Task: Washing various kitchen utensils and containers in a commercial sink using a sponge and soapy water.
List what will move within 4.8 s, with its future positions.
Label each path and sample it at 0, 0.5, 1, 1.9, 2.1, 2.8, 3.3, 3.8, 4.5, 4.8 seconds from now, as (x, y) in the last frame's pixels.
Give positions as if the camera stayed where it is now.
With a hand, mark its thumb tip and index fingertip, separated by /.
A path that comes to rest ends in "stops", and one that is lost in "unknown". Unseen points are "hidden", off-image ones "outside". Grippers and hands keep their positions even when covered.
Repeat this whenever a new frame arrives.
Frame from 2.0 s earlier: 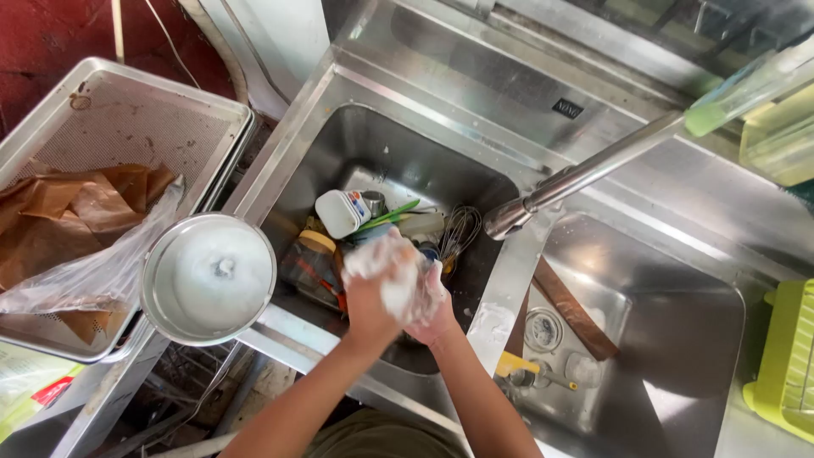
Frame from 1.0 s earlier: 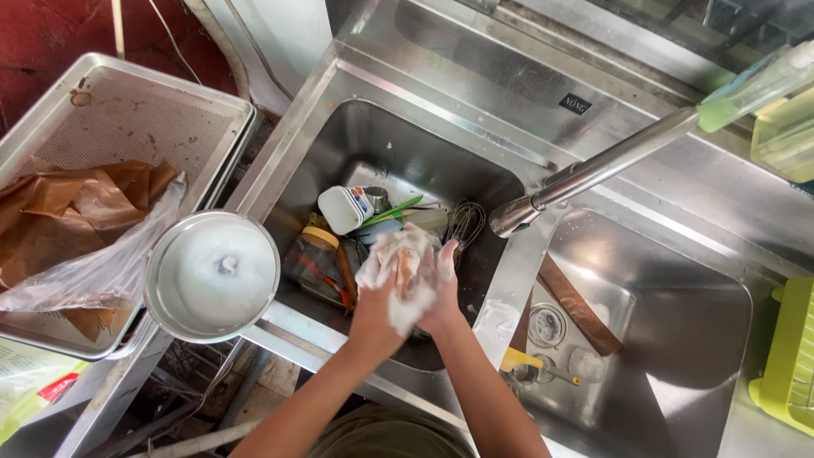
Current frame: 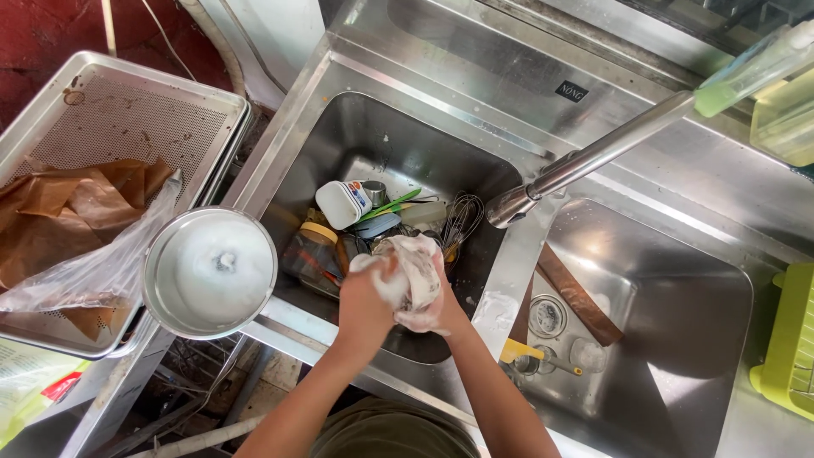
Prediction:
orange sponge: (390, 274) (385, 310) (377, 301) (370, 275) (353, 241) (378, 276) (376, 268) (361, 279) (398, 269) (419, 279)
small clear glass container: (415, 280) (420, 268) (412, 277) (394, 311) (398, 288) (412, 280) (408, 285) (413, 272) (426, 271) (432, 268)
left hand: (401, 285)/(394, 270) (408, 309)/(400, 273) (409, 301)/(416, 280) (384, 290)/(402, 269) (383, 259)/(382, 236) (401, 292)/(410, 280) (395, 291)/(406, 271) (388, 275)/(391, 251) (406, 301)/(416, 264) (424, 306)/(435, 285)
right hand: (397, 317)/(413, 239) (405, 324)/(424, 229) (397, 326)/(404, 243) (414, 328)/(392, 284) (402, 314)/(398, 270) (400, 307)/(408, 278) (392, 311)/(398, 278) (439, 267)/(420, 232) (450, 274)/(418, 232) (454, 289)/(423, 238)

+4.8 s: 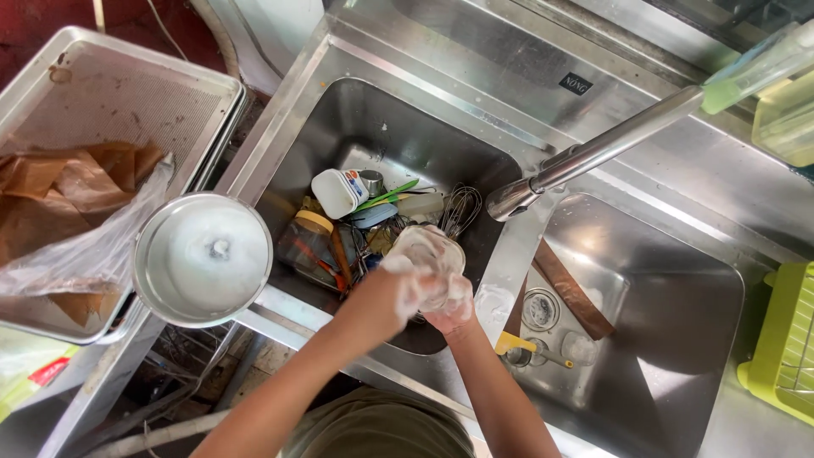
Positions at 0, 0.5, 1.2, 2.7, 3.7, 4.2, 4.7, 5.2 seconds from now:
orange sponge: (415, 276) (411, 280) (421, 291) (206, 263) (231, 278) (239, 272) (233, 255) (234, 285)
white printed plastic tub: (340, 191) (340, 191) (340, 191) (340, 191) (331, 194) (352, 198) (411, 255) (418, 273)
white printed plastic tub: hidden hidden hidden hidden hidden hidden (410, 253) (408, 270)
left hand: (419, 303)/(431, 282) (398, 313)/(414, 295) (431, 318)/(445, 297) (234, 275)/(207, 249) (231, 300)/(239, 274) (238, 295)/(243, 269) (251, 280)/(237, 259) (394, 273)/(378, 272)
right hand: (451, 286)/(420, 235) (413, 318)/(422, 239) (465, 280)/(445, 244) (498, 358)/(495, 347) (346, 222)/(336, 212) (380, 208)/(373, 198) (447, 302)/(428, 285) (418, 320)/(428, 303)

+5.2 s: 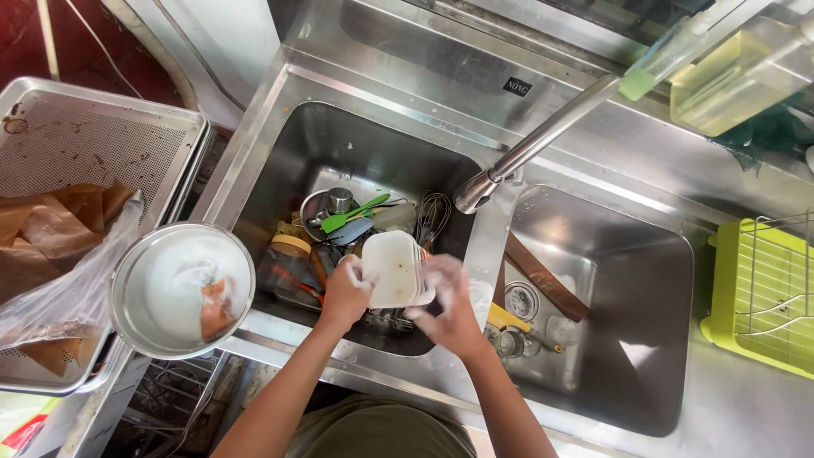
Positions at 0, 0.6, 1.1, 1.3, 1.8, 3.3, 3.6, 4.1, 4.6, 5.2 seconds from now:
white printed plastic tub: (399, 270) (442, 265) (427, 250) (430, 248) (434, 259) outside outside outside outside outside
white printed plastic tub: (389, 268) (383, 260) (338, 230) (332, 227) (341, 232) hidden hidden hidden hidden hidden
blue cup: (362, 289) (362, 289) (362, 289) (362, 289) (362, 289) (362, 289) (362, 289) (362, 289) (362, 289) (402, 271)
left hand: (377, 275)/(362, 276) (355, 259)/(349, 265) (335, 267)/(344, 249) (347, 265)/(352, 258) (327, 247)/(325, 233) outside outside outside outside outside
right hand: (404, 313)/(411, 295) (458, 261)/(435, 253) (422, 277)/(460, 231) (423, 284)/(449, 231) (430, 281)/(462, 236) (442, 221)/(437, 226) (471, 249)/(467, 247) (416, 273)/(416, 271) (400, 295)/(407, 283) (398, 248)/(401, 254)

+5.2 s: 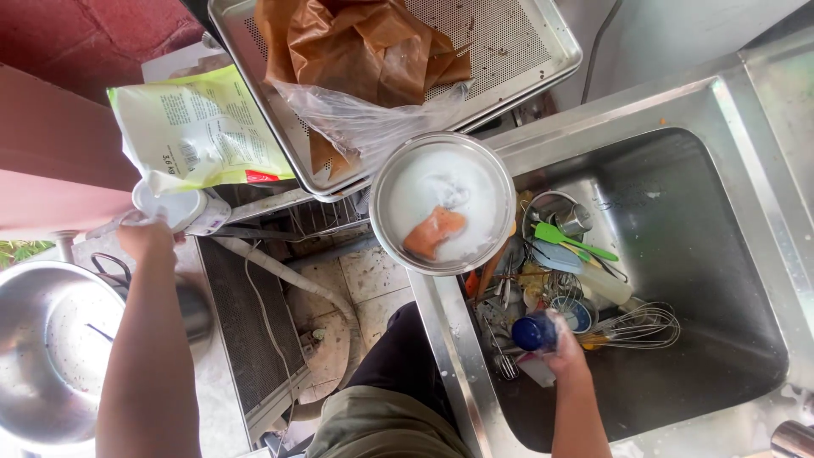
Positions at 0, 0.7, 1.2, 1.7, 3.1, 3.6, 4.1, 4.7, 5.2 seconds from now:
orange sponge: (434, 233) (440, 230) (448, 198) (577, 326) (601, 323) (565, 309) (587, 311) (429, 213) (412, 197)
white printed plastic tub: (178, 206) (204, 179) stops
blue cup: (535, 333) (567, 354) (611, 378) (603, 366) (638, 381) (633, 380) (617, 421) outside hidden
left hand: (161, 207)/(149, 211) (438, 242)/(439, 221) (446, 213)/(470, 200) (581, 361)/(578, 345) (627, 365)/(633, 351) (607, 332)/(614, 342) (621, 315)/(636, 335) (471, 228)/(465, 215) (440, 223)/(433, 205)
right hand: (551, 311)/(544, 315) (554, 353)/(559, 324) (571, 377)/(623, 353) (552, 365)/(609, 335) (605, 371)/(596, 350) (601, 390)/(601, 372) (625, 445)/(593, 380) outside (523, 437)/(523, 438)

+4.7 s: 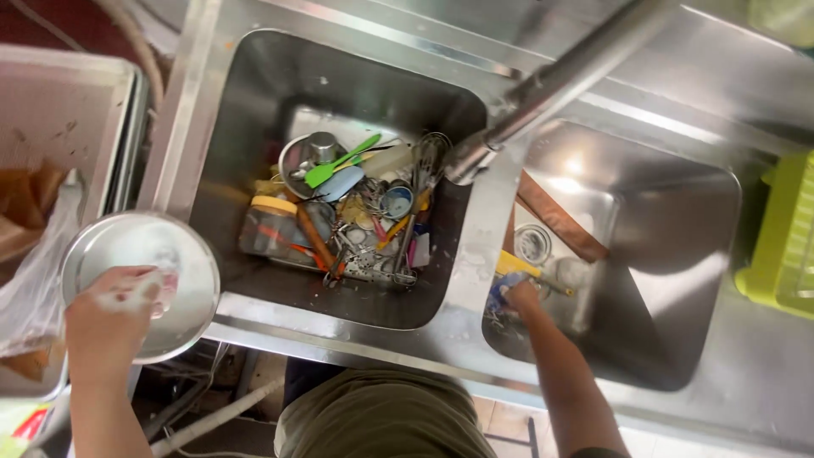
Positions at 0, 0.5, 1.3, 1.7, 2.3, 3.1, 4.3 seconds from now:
orange sponge: (158, 290) (174, 279) (196, 295) (189, 292) stops
clear plastic jar: (268, 229) (268, 229) (281, 216) (320, 223) (409, 215) (399, 228) (573, 266)
orange jar lid: (273, 205) (273, 205) (286, 191) (276, 202) (381, 214) (357, 236) (518, 242)
left hand: (157, 276)/(153, 269) (192, 277)/(174, 272) (185, 285)/(166, 272) (281, 228)/(217, 185) (409, 244)/(362, 177) (336, 210)/(367, 215) (527, 253)/(522, 216)
right hand: (500, 289)/(513, 295) (480, 277)/(484, 275) (273, 216)/(281, 218) (340, 236)/(309, 183) (447, 199)/(421, 178) (441, 244)/(420, 175) (585, 279)/(586, 239)

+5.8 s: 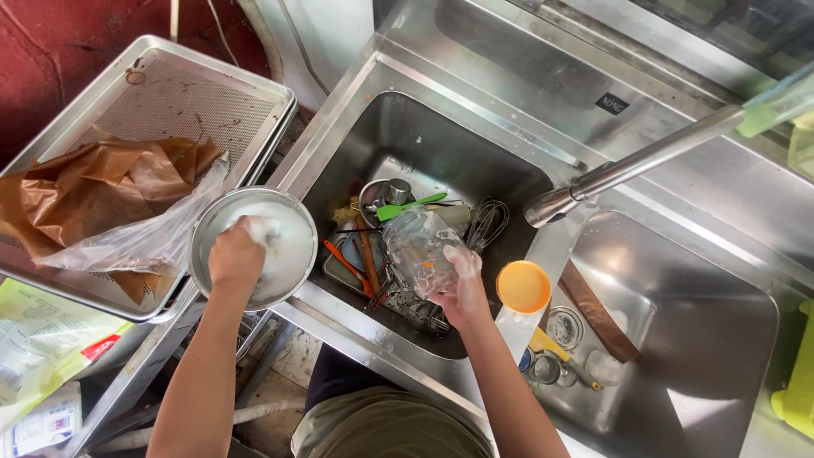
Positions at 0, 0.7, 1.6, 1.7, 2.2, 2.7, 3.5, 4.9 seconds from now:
orange sponge: (252, 232) (401, 228) (436, 271) (438, 274) (455, 271) (444, 249) (481, 264) (466, 260)
clear plastic jar: (422, 252) (433, 254) (438, 274) (435, 277) (446, 278) (447, 255) (454, 248) (434, 263)
left hand: (254, 243)/(253, 223) (437, 257)/(435, 235) (431, 272)/(445, 268) (440, 278)/(454, 271) (470, 290)/(467, 285) (450, 263)/(448, 245) (433, 264)/(459, 256) (456, 272)/(468, 268)
right hand: (450, 252)/(459, 247) (458, 249)/(456, 249) (468, 267)/(452, 241) (466, 258)/(441, 254) (475, 309)/(471, 238) (467, 255)/(459, 226) (499, 250)/(465, 226) (457, 294)/(473, 241)

